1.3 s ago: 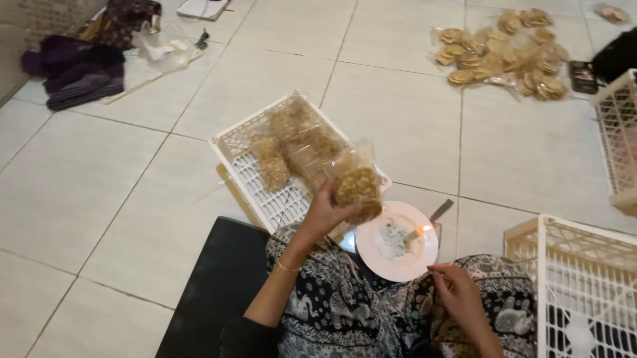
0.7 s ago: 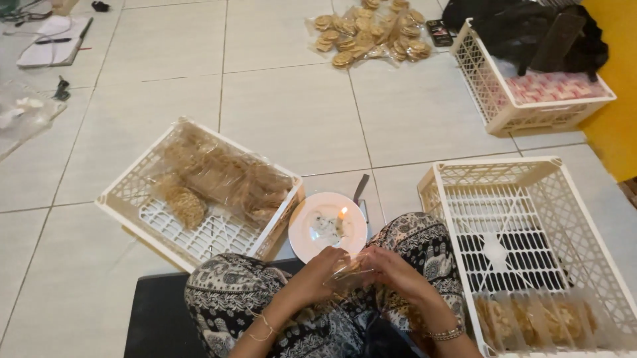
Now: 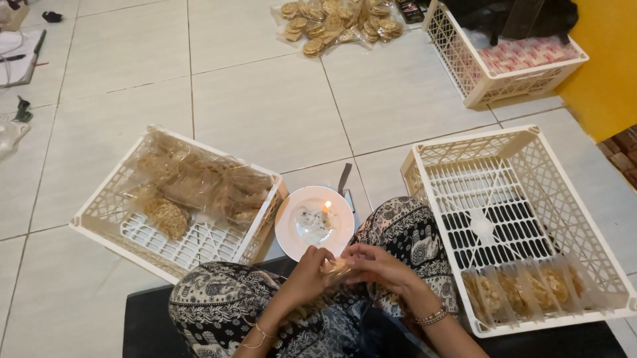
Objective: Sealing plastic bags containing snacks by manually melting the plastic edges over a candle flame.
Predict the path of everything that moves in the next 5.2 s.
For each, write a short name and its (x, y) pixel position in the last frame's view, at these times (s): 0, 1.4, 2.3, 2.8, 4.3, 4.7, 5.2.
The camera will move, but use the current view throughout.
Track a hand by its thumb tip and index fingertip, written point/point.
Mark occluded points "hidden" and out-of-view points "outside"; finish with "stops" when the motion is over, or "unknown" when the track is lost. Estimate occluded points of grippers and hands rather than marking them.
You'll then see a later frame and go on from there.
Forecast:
left hand: (335, 280)/(332, 262) (336, 284)/(336, 278) (321, 265)/(323, 261) (318, 258)/(317, 256) (318, 267)/(317, 264) (317, 266)/(315, 266) (317, 269)/(314, 269)
right hand: (348, 264)/(343, 259) (354, 250)/(352, 250) (350, 258)/(361, 269) (348, 260)/(352, 254) (352, 266)/(365, 272) (350, 269)/(363, 276) (351, 271)/(356, 270)

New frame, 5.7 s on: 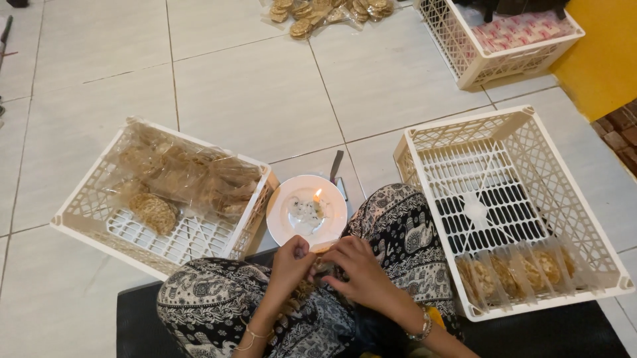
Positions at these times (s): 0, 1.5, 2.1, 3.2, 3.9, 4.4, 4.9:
clear plastic bag of round crackers: (320, 265) (344, 266) (336, 258) (313, 256) (312, 259) (313, 254) (313, 252)
left hand: (313, 256)/(309, 256) (346, 285)/(342, 258) (336, 281)/(325, 255) (308, 272)/(304, 247) (307, 278)/(304, 251) (313, 273)/(304, 244) (323, 274)/(308, 246)
right hand: (324, 281)/(325, 265) (386, 227)/(385, 225) (368, 233)/(368, 224) (341, 232)/(339, 241) (346, 238)/(335, 234) (347, 238)/(338, 242) (358, 231)/(353, 240)

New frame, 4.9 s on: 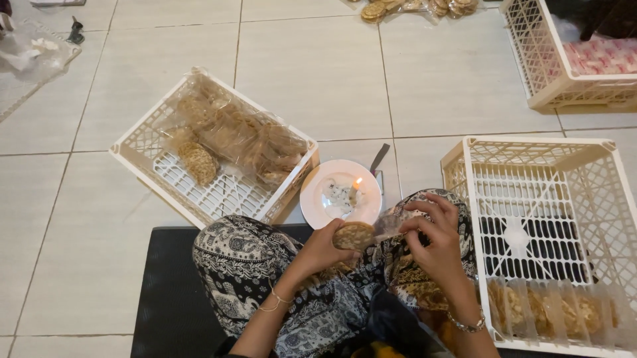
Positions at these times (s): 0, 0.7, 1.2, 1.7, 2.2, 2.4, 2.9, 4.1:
clear plastic bag of round crackers: (356, 236) (362, 251) (362, 259) (359, 247) (361, 249) (366, 244) (359, 239) (350, 234)
left hand: (363, 259)/(349, 228) (372, 277)/(356, 238) (361, 274)/(364, 247) (363, 272)/(358, 241) (362, 272)/(356, 236) (365, 268)/(361, 234) (366, 261)/(356, 229) (340, 219)/(341, 219)
right hand: (408, 225)/(402, 232) (417, 219)/(409, 215) (429, 222)/(425, 231) (411, 226)/(409, 221) (385, 227)/(381, 228) (393, 218)/(390, 221) (396, 229)/(416, 185) (381, 215)/(376, 214)

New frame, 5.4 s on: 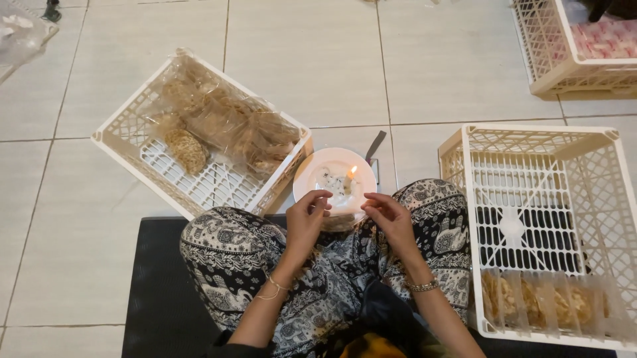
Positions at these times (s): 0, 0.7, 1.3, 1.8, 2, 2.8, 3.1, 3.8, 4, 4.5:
left hand: (324, 199)/(332, 196) (332, 211)/(332, 202) (325, 207)/(328, 202) (350, 208)/(345, 209) (348, 205)/(346, 213) (341, 206)/(339, 214) (343, 207)/(337, 214) (348, 211)/(341, 218) stops
right hand: (365, 209)/(366, 195) (364, 209)/(365, 205) (364, 208)/(362, 205) (359, 212)/(358, 208) (360, 211)/(358, 207) (365, 207)/(360, 201) (357, 212)/(355, 215) (358, 208)/(355, 216) (370, 200)/(359, 210) (358, 210)/(356, 207)

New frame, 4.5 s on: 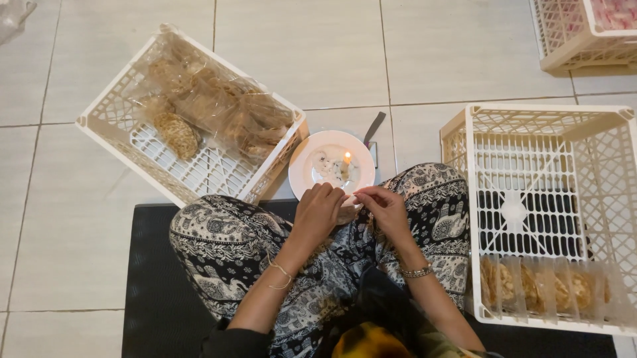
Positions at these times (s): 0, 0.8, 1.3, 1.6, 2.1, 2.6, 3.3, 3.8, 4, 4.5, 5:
right hand: (358, 195)/(356, 193) (370, 184)/(362, 187) (355, 195)/(354, 191) (356, 193)/(355, 193) (371, 183)/(358, 187) (355, 195)/(352, 194) (357, 195)/(355, 192) (359, 190)/(356, 189) (360, 189)/(358, 190) (364, 187)/(362, 188) (372, 183)/(369, 183)

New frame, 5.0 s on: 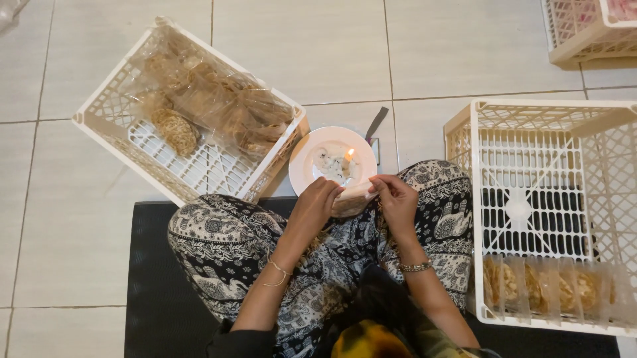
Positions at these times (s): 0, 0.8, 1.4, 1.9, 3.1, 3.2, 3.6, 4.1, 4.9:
clear plastic bag of round crackers: (352, 200) (354, 195) (350, 193) (350, 199) (332, 207) (333, 208) (329, 211) (329, 212) (342, 205)
left hand: (342, 190)/(336, 197) (336, 186)/(330, 197) (326, 179)/(319, 188) (348, 188)/(343, 190) (337, 186)/(340, 196) (336, 188)/(339, 197) (335, 190)/(336, 198) (334, 195)/(335, 203) (341, 194)/(339, 194)
right hand: (374, 179)/(371, 179) (381, 175)/(378, 174) (377, 176)/(374, 177) (354, 185)/(353, 184) (340, 196)/(338, 187) (340, 196)/(337, 188) (339, 199)/(336, 192) (340, 197)/(340, 195) (348, 192)/(347, 189)

